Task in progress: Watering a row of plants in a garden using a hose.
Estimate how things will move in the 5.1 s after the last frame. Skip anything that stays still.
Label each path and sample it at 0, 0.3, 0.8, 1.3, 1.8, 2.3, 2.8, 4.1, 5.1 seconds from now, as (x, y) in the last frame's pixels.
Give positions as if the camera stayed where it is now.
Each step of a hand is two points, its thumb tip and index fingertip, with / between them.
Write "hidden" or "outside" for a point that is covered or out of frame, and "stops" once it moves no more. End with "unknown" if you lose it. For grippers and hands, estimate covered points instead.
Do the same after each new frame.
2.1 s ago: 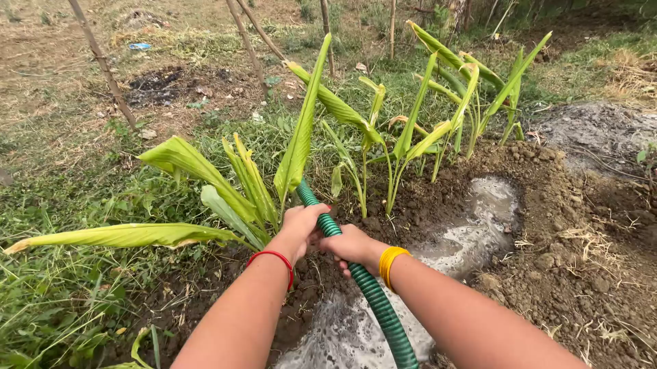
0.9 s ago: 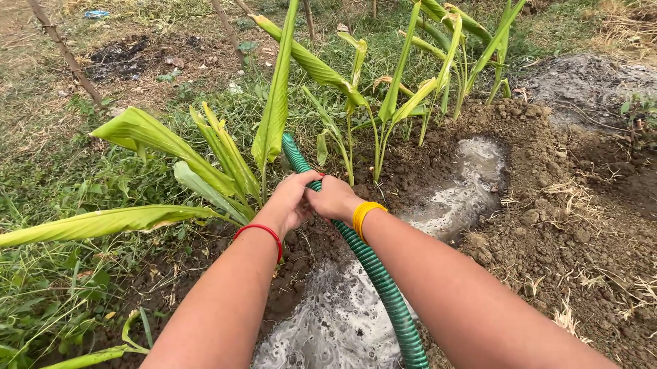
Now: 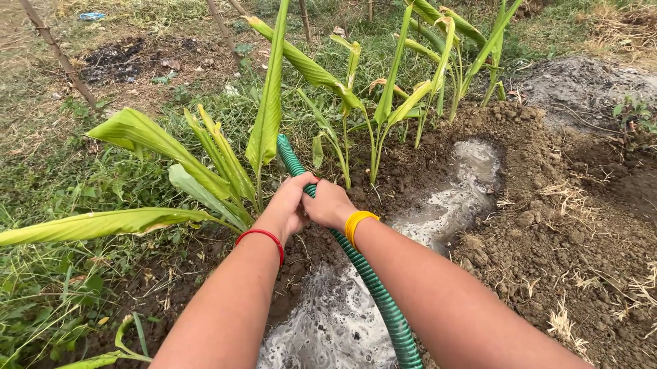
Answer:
right hand: (300, 195)/(313, 202) (300, 197)/(313, 201) (300, 198)/(315, 201) (299, 198)/(315, 202) (300, 199)/(313, 207) (299, 201)/(315, 205) (298, 203)/(314, 207) (299, 206)/(314, 207) (300, 218)/(307, 219)

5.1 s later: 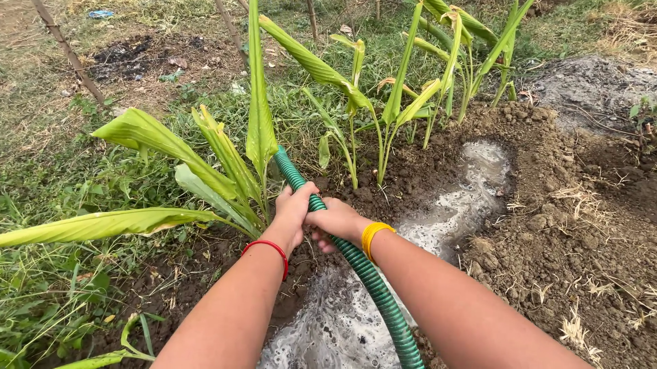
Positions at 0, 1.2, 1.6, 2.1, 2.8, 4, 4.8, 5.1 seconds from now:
green ribbed hose: (349, 251) (392, 175) (379, 170) (392, 178) (385, 186) (483, 213) (451, 189) (458, 199)
left hand: (314, 188)/(309, 190) (379, 109)/(378, 122) (371, 123)/(371, 132) (381, 132)/(376, 139) (363, 145)/(361, 149) (459, 176)/(417, 150) (423, 181)/(431, 169) (439, 207)/(439, 178)
right hand: (304, 219)/(310, 220) (370, 135)/(375, 153) (365, 134)/(363, 152) (370, 144)/(369, 159) (358, 159)/(357, 172) (451, 188)/(449, 200) (455, 210)/(447, 192) (452, 218)/(457, 183)

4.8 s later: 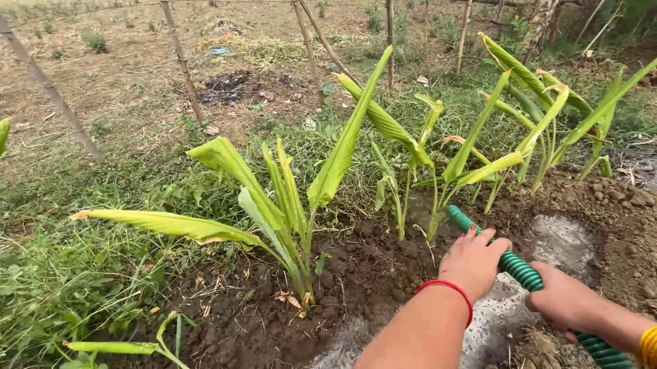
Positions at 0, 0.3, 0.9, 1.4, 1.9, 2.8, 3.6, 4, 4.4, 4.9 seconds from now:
green ribbed hose: (529, 278) (537, 292) (528, 295) (501, 303) (479, 297) (478, 292) (464, 290) (448, 292) (454, 289) (442, 269)
left hand: (494, 261)/(506, 249) (510, 295)/(515, 262) (492, 307)/(504, 279) (467, 307)/(473, 287) (436, 265)/(434, 257) (436, 258)/(441, 251) (415, 251)/(423, 246) (400, 251)/(406, 247) (407, 254)/(413, 249) (427, 211)/(422, 218)
right hand: (531, 304)/(524, 279) (525, 312)/(537, 271) (524, 305)/(517, 277) (491, 307)/(487, 285) (451, 285)/(452, 258) (446, 268)/(465, 279) (422, 260)/(441, 270) (413, 266)/(429, 274) (414, 264)/(434, 273) (416, 240)/(431, 240)

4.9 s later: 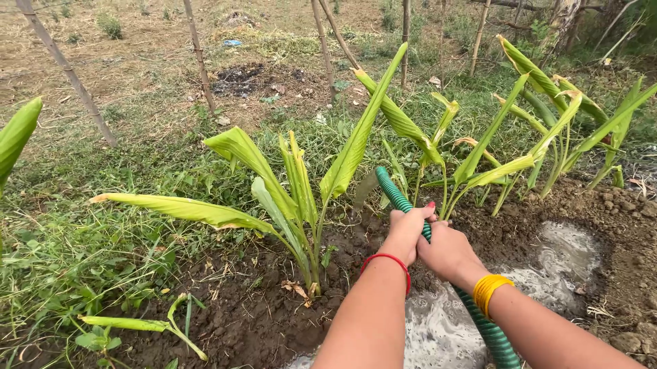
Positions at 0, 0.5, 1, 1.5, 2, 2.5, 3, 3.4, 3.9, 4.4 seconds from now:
green ribbed hose: (443, 264) (418, 256) (414, 256) (413, 258) (412, 259) (409, 259) (410, 262) (411, 261) (413, 266) (413, 267)
left hand: (431, 208)/(426, 214) (407, 201)/(393, 202) (400, 205)/(395, 202) (398, 207)/(394, 206) (395, 210)/(392, 208) (394, 208)/(383, 202) stops
right hand: (419, 235)/(433, 236) (392, 229)/(405, 235) (386, 224)/(401, 232) (380, 223)/(397, 233) (378, 227)/(395, 233) (378, 237)/(395, 233) (385, 239)/(398, 234) stops

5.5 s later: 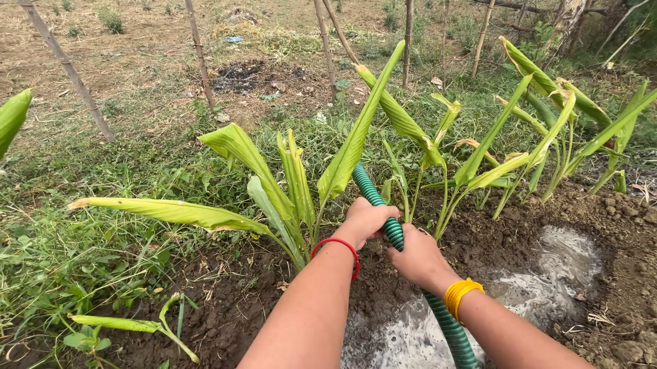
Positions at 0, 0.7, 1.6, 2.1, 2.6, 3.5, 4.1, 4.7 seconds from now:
green ribbed hose: (416, 266) (415, 269) (415, 268) (436, 264) (509, 278) (454, 249) (440, 246) (450, 253)
left hand: (396, 212)/(388, 214) (394, 214)/(386, 216) (396, 216)/(387, 219) (413, 211)/(404, 214) (481, 208)/(465, 214) (393, 166)/(409, 179) (379, 153)/(394, 166) (382, 157)/(396, 170)
right hand: (390, 252)/(401, 241) (389, 253)/(399, 242) (384, 247)/(397, 245) (405, 233)/(420, 246) (474, 234)/(477, 258) (451, 247)/(459, 259) (446, 257)/(455, 270) (450, 261)/(456, 271)

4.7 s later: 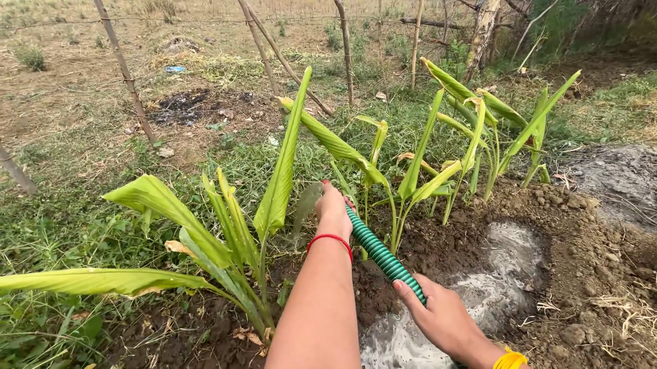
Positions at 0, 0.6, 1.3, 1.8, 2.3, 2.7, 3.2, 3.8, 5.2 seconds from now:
green ribbed hose: (400, 275) (448, 282) (479, 288) (475, 295) (518, 256) (527, 249) (531, 247) (517, 227) (475, 228)
left hand: (324, 182)/(341, 194) (432, 233)/(418, 232) (471, 251)/(468, 255) (458, 245)/(457, 252) (489, 185)/(490, 194) (505, 200)/(504, 196) (508, 203)/(496, 192) (486, 183)/(473, 177) (463, 188)/(462, 195)
right hand: (398, 287)/(407, 294) (440, 284)/(453, 303) (470, 285)/(478, 292) (468, 301)/(464, 321) (500, 223)/(500, 244) (506, 224)/(512, 247) (515, 241)/(521, 248) (516, 241)/(530, 236) (475, 245)/(487, 231)

